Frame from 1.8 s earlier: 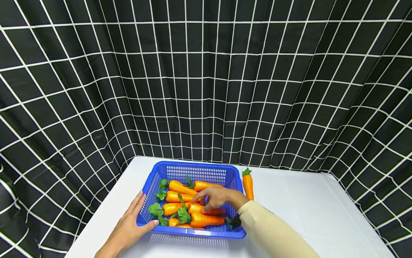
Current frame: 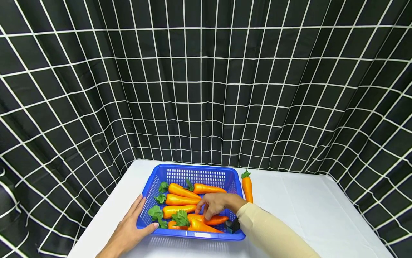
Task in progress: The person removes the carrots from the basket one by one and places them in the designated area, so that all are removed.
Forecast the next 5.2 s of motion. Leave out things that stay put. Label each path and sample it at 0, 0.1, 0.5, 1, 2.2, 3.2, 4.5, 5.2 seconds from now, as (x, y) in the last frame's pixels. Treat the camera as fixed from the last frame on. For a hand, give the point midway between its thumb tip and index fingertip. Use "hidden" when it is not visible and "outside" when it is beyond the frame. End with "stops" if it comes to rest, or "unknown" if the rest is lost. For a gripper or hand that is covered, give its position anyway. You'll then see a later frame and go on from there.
orange carrot with green leaves: (207, 219) (207, 219) (204, 213) (206, 197) (236, 186) (266, 182) (270, 186) (266, 189)
right hand: (206, 219) (206, 218) (203, 211) (205, 191) (241, 175) (273, 171) (277, 179) (273, 183)

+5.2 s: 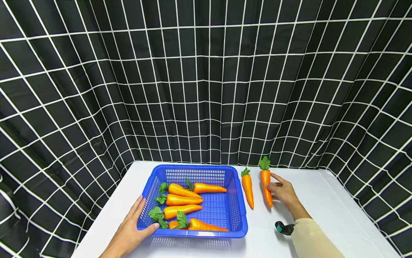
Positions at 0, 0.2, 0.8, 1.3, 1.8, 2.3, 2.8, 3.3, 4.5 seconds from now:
right hand: (272, 180) (272, 182) (270, 185) (270, 186) (271, 187) (272, 185) (273, 176) (269, 163) (239, 151)

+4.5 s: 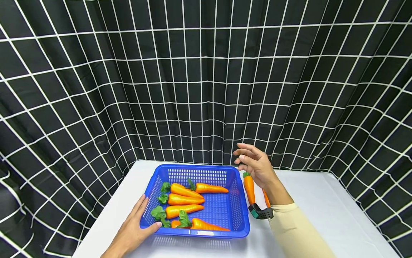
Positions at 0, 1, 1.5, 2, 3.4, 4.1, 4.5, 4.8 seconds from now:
right hand: (243, 152) (210, 167) (203, 176) (198, 191) (197, 218) (200, 224) (201, 224) (200, 221)

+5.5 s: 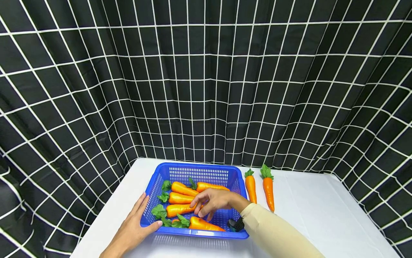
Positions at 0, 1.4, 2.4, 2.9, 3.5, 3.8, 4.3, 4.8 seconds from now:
crooked orange carrot with green leaves: (205, 225) (206, 218) (216, 194) (231, 193) (248, 188) (260, 182) (276, 180) (287, 176)
right hand: (199, 213) (200, 212) (215, 179) (233, 177) (253, 171) (265, 166) (282, 162) (293, 161)

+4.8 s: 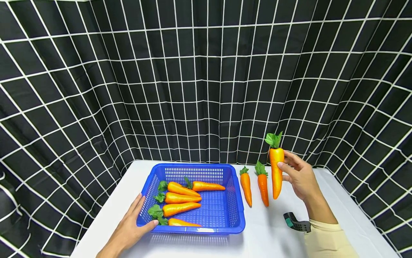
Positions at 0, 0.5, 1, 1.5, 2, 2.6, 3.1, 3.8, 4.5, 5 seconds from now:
crooked orange carrot with green leaves: (277, 171) (283, 171) (281, 173) (283, 178) (285, 182) (283, 186) (282, 191) stops
right hand: (283, 157) (288, 157) (287, 160) (289, 165) (289, 170) (287, 175) (287, 181) (288, 184) (290, 185) (293, 186)

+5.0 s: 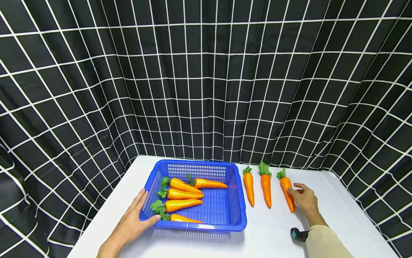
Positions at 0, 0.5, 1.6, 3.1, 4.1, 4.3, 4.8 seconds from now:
right hand: (296, 187) (300, 181) (228, 145) (203, 166) (202, 179) (202, 180) (203, 184)

